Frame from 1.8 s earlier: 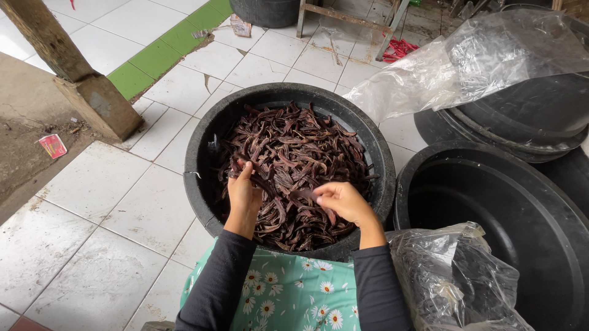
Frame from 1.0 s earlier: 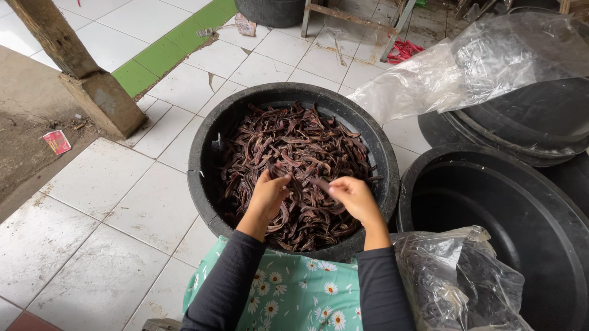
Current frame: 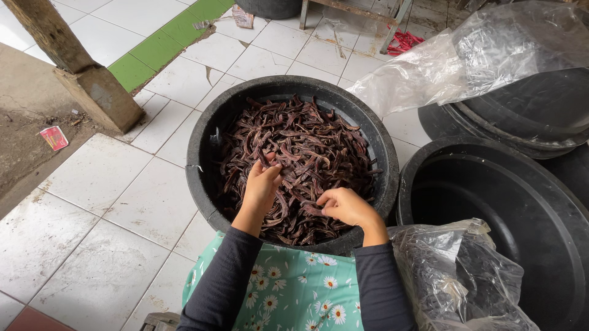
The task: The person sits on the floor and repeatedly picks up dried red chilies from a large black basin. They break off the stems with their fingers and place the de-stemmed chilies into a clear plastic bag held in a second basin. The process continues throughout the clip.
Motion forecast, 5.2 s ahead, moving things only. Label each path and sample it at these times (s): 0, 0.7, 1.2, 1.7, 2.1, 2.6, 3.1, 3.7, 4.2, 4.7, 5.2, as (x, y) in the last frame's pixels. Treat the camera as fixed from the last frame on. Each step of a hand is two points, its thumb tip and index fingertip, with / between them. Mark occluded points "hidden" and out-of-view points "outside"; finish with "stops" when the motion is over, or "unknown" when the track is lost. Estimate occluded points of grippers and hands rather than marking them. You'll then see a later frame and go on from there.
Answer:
clear plastic bag of dried strips: (455, 278) (455, 278) (455, 278) (455, 278) (455, 278) (451, 283) (435, 279) (439, 278) (438, 275) (437, 275) (447, 275)
bunch of dried dark red strips: (265, 164) (268, 167) (248, 151) hidden hidden hidden hidden hidden hidden hidden hidden
left hand: (277, 164)/(275, 155) (273, 156)/(274, 164) (257, 159)/(241, 146) (394, 306)/(405, 269) outside/(503, 314) (384, 279)/(395, 263) (309, 180)/(315, 177) (309, 172)/(312, 170) (294, 171)/(297, 165) (292, 170)/(295, 165) (302, 170)/(306, 166)
right hand: (324, 207)/(320, 201) (305, 196)/(306, 191) (346, 170)/(357, 152) (487, 303)/(499, 285) (479, 285)/(475, 272) (425, 282)/(437, 256) (420, 283)/(430, 253) (433, 297)/(441, 269) (431, 298)/(438, 271) (428, 303)/(432, 275) (476, 293)/(467, 281)

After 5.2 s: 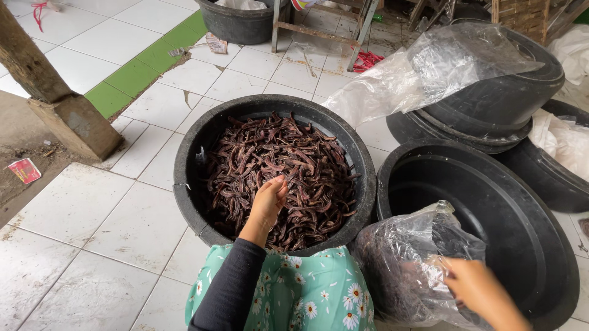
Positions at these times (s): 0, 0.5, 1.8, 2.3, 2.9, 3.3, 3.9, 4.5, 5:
clear plastic bag of dried strips: (416, 263) (416, 248) stops
bunch of dried dark red strips: (431, 269) (383, 140) (245, 165) (248, 168) (253, 170) (273, 188) (267, 178) (251, 171) (259, 172)
left hand: (278, 181)/(282, 178) (330, 206)/(358, 195) (261, 165)/(258, 155) (265, 176)/(260, 169) (270, 183)/(267, 175) (277, 209)/(277, 207) (277, 187)/(278, 181) (265, 175)/(262, 174) (269, 173)/(265, 169)
right hand: (443, 278)/(435, 269) (399, 147)/(395, 127) (317, 147)/(321, 144) (282, 176)/(290, 157) (277, 182)/(274, 175) (304, 157)/(303, 154) (289, 163)/(287, 156) (294, 163)/(293, 162) (277, 174)/(275, 170)

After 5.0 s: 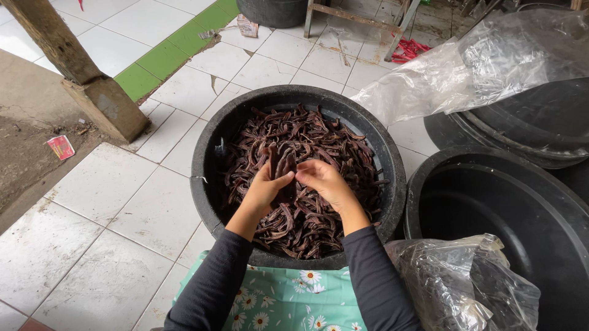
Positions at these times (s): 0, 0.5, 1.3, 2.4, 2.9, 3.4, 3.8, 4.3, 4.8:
bunch of dried dark red strips: (281, 169) (258, 158) (295, 175) (269, 156) (280, 158) (288, 161) (279, 169) (273, 160) (263, 157)
left hand: (290, 171)/(288, 166) (274, 160)/(270, 156) (300, 184)/(300, 181) (276, 162)/(278, 159) (284, 166)/(288, 169) (288, 170)/(291, 164) (277, 167)/(283, 155) (277, 165)/(273, 155) (268, 163)/(262, 151)
right hand: (299, 174)/(298, 168) (319, 162)/(315, 164) (338, 154)/(335, 150) (314, 157)/(324, 143) (308, 160)/(315, 143) (314, 158)/(314, 152) (335, 149)/(342, 141) (297, 175)/(298, 163) (311, 163)/(316, 147)

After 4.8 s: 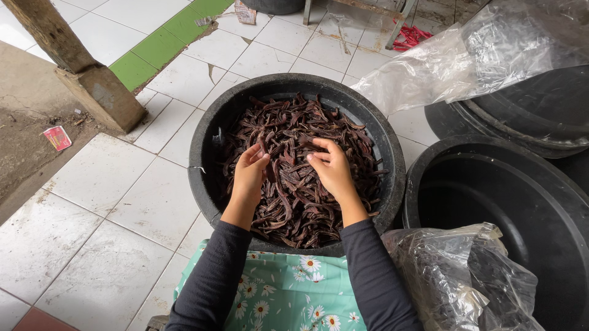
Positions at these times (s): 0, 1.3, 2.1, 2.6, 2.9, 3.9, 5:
clear plastic bag of dried strips: (458, 279) (443, 282) (444, 283) (444, 284) (448, 285) (444, 280) (455, 279)
left hand: (267, 155)/(261, 144) (280, 154)/(284, 146) (284, 160)/(288, 152) (286, 161)/(290, 154) (286, 161)/(290, 155) (289, 163)/(294, 157) (247, 142)/(304, 153)
right hand: (310, 155)/(315, 139) (431, 313)/(429, 280) (423, 326)/(417, 284) (420, 330)/(413, 292) outside/(412, 295) (433, 324)/(426, 300) (287, 174)/(282, 168)

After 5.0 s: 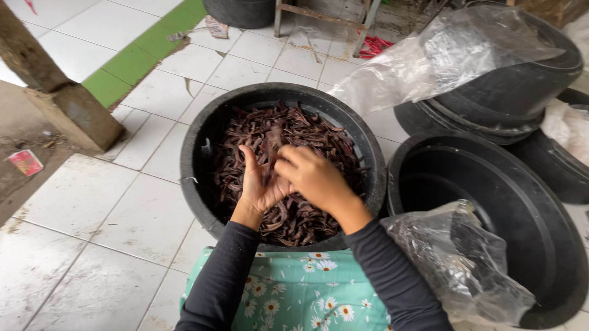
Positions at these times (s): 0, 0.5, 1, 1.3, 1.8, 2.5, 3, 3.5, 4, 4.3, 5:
bunch of dried dark red strips: (273, 156) (268, 167) (248, 164) (243, 157) (268, 163) (265, 161) (255, 159) (252, 159) (263, 163) (243, 157) (269, 163)
left hand: (242, 145)/(295, 152) (263, 152)/(275, 153) (255, 156)/(262, 155) (253, 159)/(257, 157) (280, 171)/(281, 165) (276, 167)/(275, 158) (266, 162)/(261, 152) (264, 165)/(261, 154) (274, 171)/(271, 159) (255, 161)/(249, 149) (281, 173)/(278, 161)
right hand: (283, 171)/(279, 166) (284, 176)/(286, 159) (302, 158)/(304, 157) (295, 160)/(296, 157) (283, 162)/(280, 158) (281, 171)/(284, 164) (291, 162)/(287, 154) (298, 157)/(297, 147) (284, 161)/(282, 157) (298, 152)/(296, 146) (283, 164)/(282, 161)

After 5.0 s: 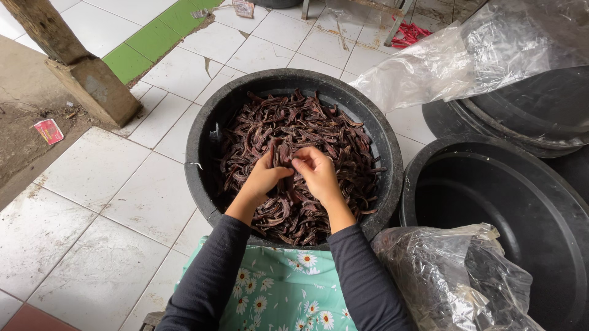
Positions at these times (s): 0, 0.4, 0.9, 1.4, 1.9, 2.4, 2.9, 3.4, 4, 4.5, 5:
bunch of dried dark red strips: (279, 158) (266, 156) (263, 155) (269, 154) (277, 157) (267, 155) (259, 154) (264, 155) (276, 158) (264, 153) (275, 164)
left hand: (290, 169)/(289, 156) (280, 161)/(280, 153) (267, 145)/(276, 144) (281, 154)/(283, 145) (290, 169)/(295, 153) (282, 164)/(285, 152) (275, 157)/(274, 147) (280, 156)/(279, 152) (289, 168)/(285, 158) (276, 164)/(273, 151) (267, 174)/(268, 156)
right hand: (293, 161)/(293, 157) (321, 147)/(316, 143) (317, 150)/(329, 135) (284, 176)/(285, 164) (308, 154)/(304, 151) (340, 145)/(343, 141) (315, 148)/(323, 136) (323, 145)/(320, 142) (301, 158)/(300, 159) (294, 168)/(301, 149) (315, 154)/(312, 148)

